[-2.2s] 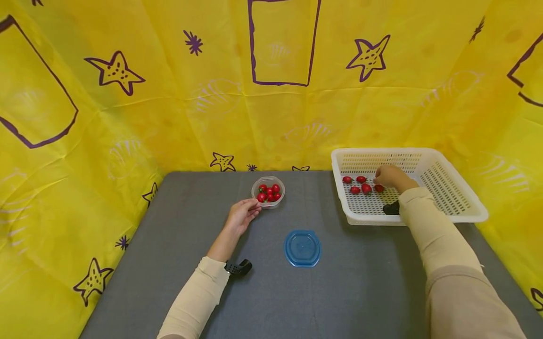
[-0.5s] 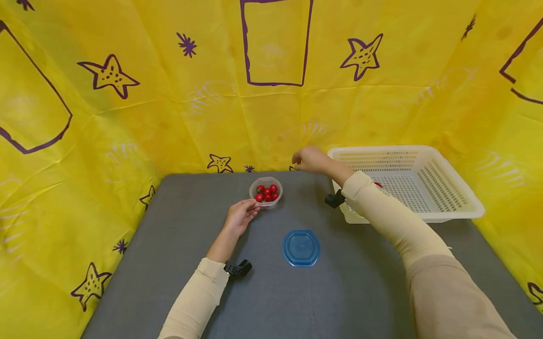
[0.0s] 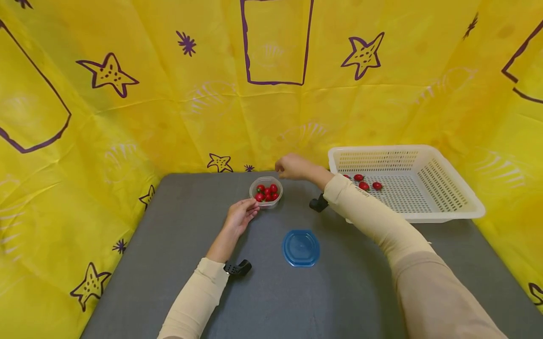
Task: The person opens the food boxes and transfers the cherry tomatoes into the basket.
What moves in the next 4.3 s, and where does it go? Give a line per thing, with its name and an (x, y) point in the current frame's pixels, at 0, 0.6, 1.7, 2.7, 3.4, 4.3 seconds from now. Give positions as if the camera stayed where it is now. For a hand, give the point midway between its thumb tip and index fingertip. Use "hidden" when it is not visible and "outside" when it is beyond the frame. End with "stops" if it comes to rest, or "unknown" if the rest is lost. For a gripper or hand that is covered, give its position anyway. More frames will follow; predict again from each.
cherry tomato with green stem: (260, 189) (260, 189) (260, 189) hidden hidden (282, 172)
right hand: (275, 175) (260, 184) (256, 190) (255, 193) (255, 193) (276, 175)

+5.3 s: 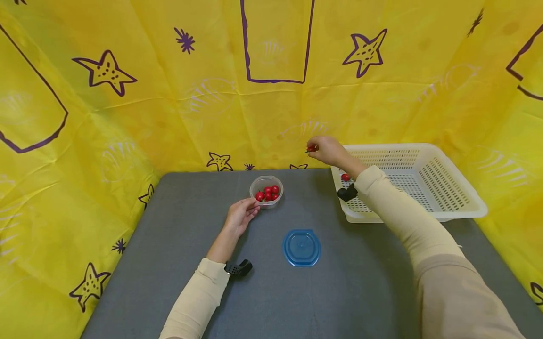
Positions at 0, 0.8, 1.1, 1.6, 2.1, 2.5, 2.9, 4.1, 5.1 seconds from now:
cherry tomato with green stem: (313, 148) (335, 141) (343, 140) (357, 145) (365, 152) (371, 159) (377, 167) hidden (383, 179)
right hand: (306, 152) (326, 144) (337, 144) (352, 149) (360, 156) (368, 164) (376, 173) (381, 178) (351, 154)

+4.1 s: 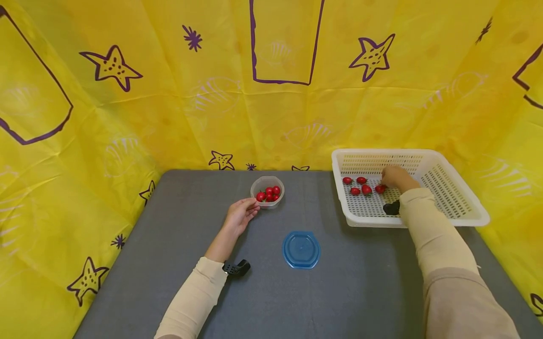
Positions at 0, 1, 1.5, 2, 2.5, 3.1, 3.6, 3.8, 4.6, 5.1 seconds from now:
right hand: (383, 182) (355, 157) (331, 155) (303, 161) (281, 172) (265, 186) (259, 194) (257, 197) stops

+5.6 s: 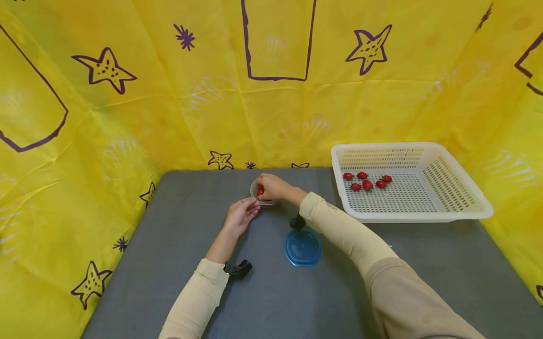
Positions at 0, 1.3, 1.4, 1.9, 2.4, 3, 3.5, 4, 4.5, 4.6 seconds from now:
red cherry tomato: (260, 190) (264, 186) (265, 186) (268, 183) (272, 173) (278, 165) (287, 157) (298, 152) (313, 145) (317, 144)
right hand: (253, 194) (257, 191) (257, 191) (260, 187) (263, 179) (269, 171) (278, 163) (289, 156) (305, 151) (308, 150)

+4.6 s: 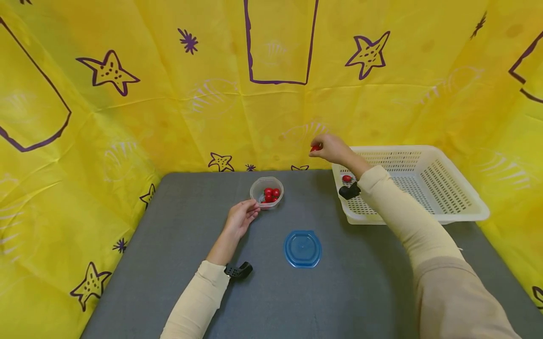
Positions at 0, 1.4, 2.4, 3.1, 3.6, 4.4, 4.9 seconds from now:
red cherry tomato: (317, 146) (358, 148) (377, 156) (391, 164) (388, 168) (384, 174) (386, 174)
right hand: (308, 152) (351, 152) (372, 162) (386, 171) (394, 178) (390, 173) (379, 155)

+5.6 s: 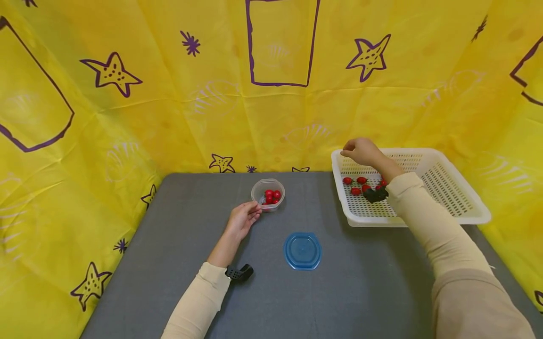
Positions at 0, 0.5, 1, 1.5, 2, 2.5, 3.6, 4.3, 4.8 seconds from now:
right hand: (341, 152) (310, 159) (291, 165) (277, 172) (268, 180) (262, 191) (261, 197) stops

